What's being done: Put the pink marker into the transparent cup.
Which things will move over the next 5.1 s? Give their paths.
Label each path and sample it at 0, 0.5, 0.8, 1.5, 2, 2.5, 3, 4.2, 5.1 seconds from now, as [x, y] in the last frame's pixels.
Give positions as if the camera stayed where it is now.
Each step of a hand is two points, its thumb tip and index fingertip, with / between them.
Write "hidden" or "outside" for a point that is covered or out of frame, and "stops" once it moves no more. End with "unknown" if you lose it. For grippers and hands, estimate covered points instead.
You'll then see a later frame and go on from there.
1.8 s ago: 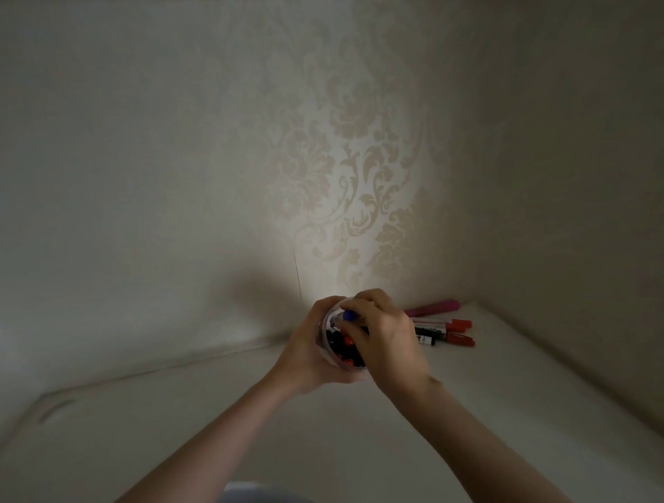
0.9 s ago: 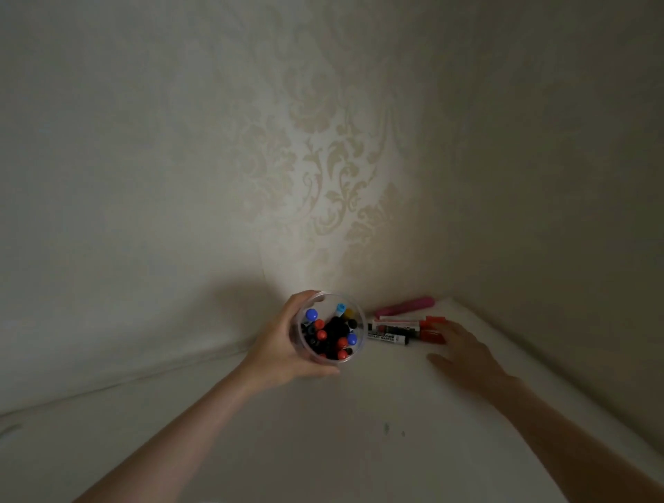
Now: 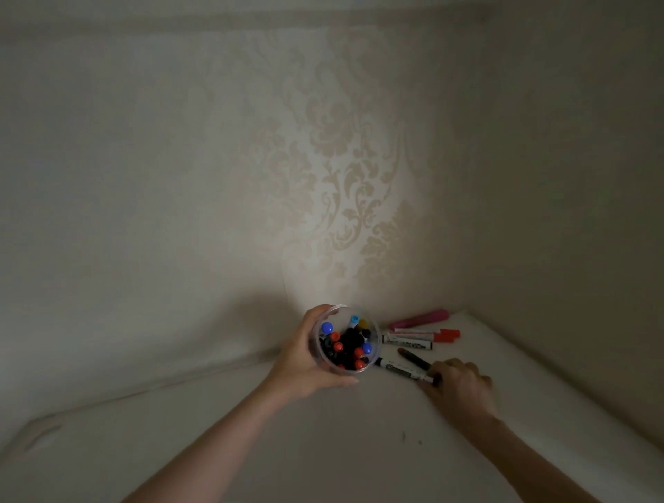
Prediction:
transparent plastic cup: [343, 340] [329, 360] [333, 363] [329, 361] [331, 356] [328, 359] [328, 358] [321, 347] [319, 354]
white marker with blue cap: [326, 329] [310, 347] [312, 349] [316, 346] [312, 340] [318, 338] [317, 340] [303, 331] [305, 336]
white marker with black cap: [407, 372] [409, 432] [254, 474] [289, 367] hidden hidden hidden hidden hidden
dark pen with red cap: [423, 364] [426, 369] [368, 337] [327, 324] [330, 356] [316, 364] hidden hidden hidden
white marker with black cap: [407, 341] [407, 341] [407, 341] [407, 341] [407, 341] [407, 341] [407, 341] [351, 316] [327, 340]
left hand: [356, 382]/[338, 310] [337, 407]/[321, 329] [341, 407]/[327, 331] [344, 404]/[327, 325] [338, 400]/[322, 327] [342, 401]/[329, 329] [346, 400]/[330, 325] [327, 385]/[308, 319] [330, 393]/[310, 322]
right hand: [422, 376]/[428, 372] [445, 377]/[446, 362] [406, 353]/[411, 335] [328, 339]/[326, 318] [349, 348]/[355, 326] [319, 358]/[322, 352] [349, 367]/[334, 336] [377, 320]/[392, 302] [322, 342]/[326, 333]

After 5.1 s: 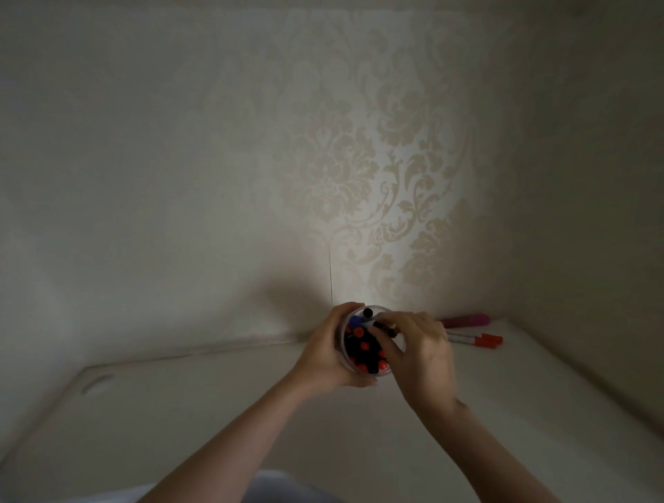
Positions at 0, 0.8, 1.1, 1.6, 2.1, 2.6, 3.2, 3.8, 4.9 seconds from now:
transparent plastic cup: [367, 341] [364, 335] [364, 332] [365, 333] [373, 342] [358, 332] [363, 325] [368, 327] [373, 338]
clear pen with red cap: [466, 340] [466, 340] [466, 340] [458, 348] [402, 314] [360, 307] [364, 307] [361, 307] [361, 315]
white pen with red cap: [471, 336] [471, 336] [471, 336] [471, 336] [471, 336] [471, 336] [471, 336] [471, 336] [432, 327]
left hand: [376, 380]/[361, 308] [370, 376]/[356, 306] [369, 372]/[357, 306] [369, 375]/[356, 306] [377, 381]/[361, 309] [369, 375]/[350, 306] [375, 367]/[365, 307] [373, 368]/[360, 302] [377, 377]/[361, 307]
right hand: [376, 329]/[380, 321] [412, 324]/[413, 313] [476, 365]/[488, 343] [467, 351]/[470, 342] [411, 319]/[414, 306] [374, 309]/[372, 300] [377, 340]/[379, 318] [480, 357]/[492, 332] [450, 339]/[460, 328]

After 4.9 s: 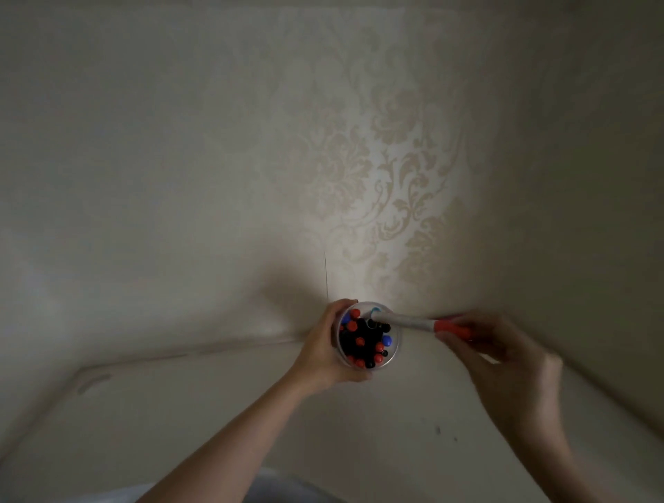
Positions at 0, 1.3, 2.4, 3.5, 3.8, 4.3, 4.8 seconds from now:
transparent plastic cup: [367, 336] [356, 330] [358, 335] [351, 339] [355, 339] stops
pink marker: [460, 317] [460, 317] [461, 327] [373, 358] [375, 345] [370, 376] [371, 375]
white marker with blue cap: [347, 319] [334, 317] [336, 320] [328, 328] [331, 327] [327, 328] [333, 325]
white pen with red cap: [423, 325] [355, 308] [357, 310] hidden hidden hidden hidden
left hand: [371, 375]/[355, 306] [362, 369]/[345, 304] [363, 374]/[345, 306] [358, 381]/[334, 313] [361, 382]/[341, 312] stops
right hand: [441, 337]/[451, 326] [457, 339]/[457, 314] [476, 332]/[480, 320] [394, 362]/[404, 349] [404, 319]/[396, 325] [356, 382]/[356, 333] [347, 384]/[355, 354]

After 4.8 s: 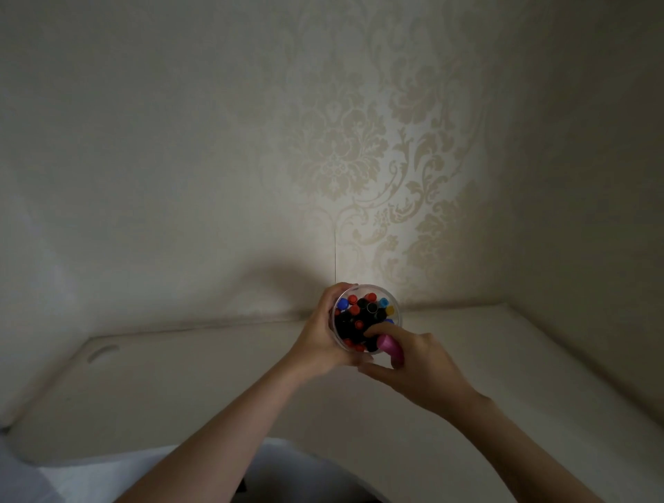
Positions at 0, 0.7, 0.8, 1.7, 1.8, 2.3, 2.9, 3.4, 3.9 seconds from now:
transparent plastic cup: [366, 319] [363, 318] [365, 319] [369, 325] [369, 326] [364, 320] [351, 311] [364, 313] [410, 354]
pink marker: [391, 348] [399, 340] [392, 348] [422, 300] [400, 300] [377, 292] [353, 286] [360, 291] [402, 304]
white marker with blue cap: [343, 304] [352, 304] [354, 304] [358, 309] [359, 310] [356, 305] [343, 299] [353, 302] [399, 312]
left hand: [371, 359]/[355, 290] [372, 360]/[353, 289] [372, 361]/[354, 289] [373, 367]/[361, 293] [374, 367]/[360, 293] [374, 360]/[355, 287] [368, 349]/[347, 286] [380, 352]/[360, 287] [421, 349]/[400, 288]
right hand: [358, 360]/[365, 332] [364, 350]/[373, 320] [357, 359]/[362, 323] [421, 285]/[428, 296] [395, 299]/[404, 298] [374, 295]/[377, 282] [358, 290]/[360, 299] [367, 293]/[369, 301] [421, 393]/[436, 331]

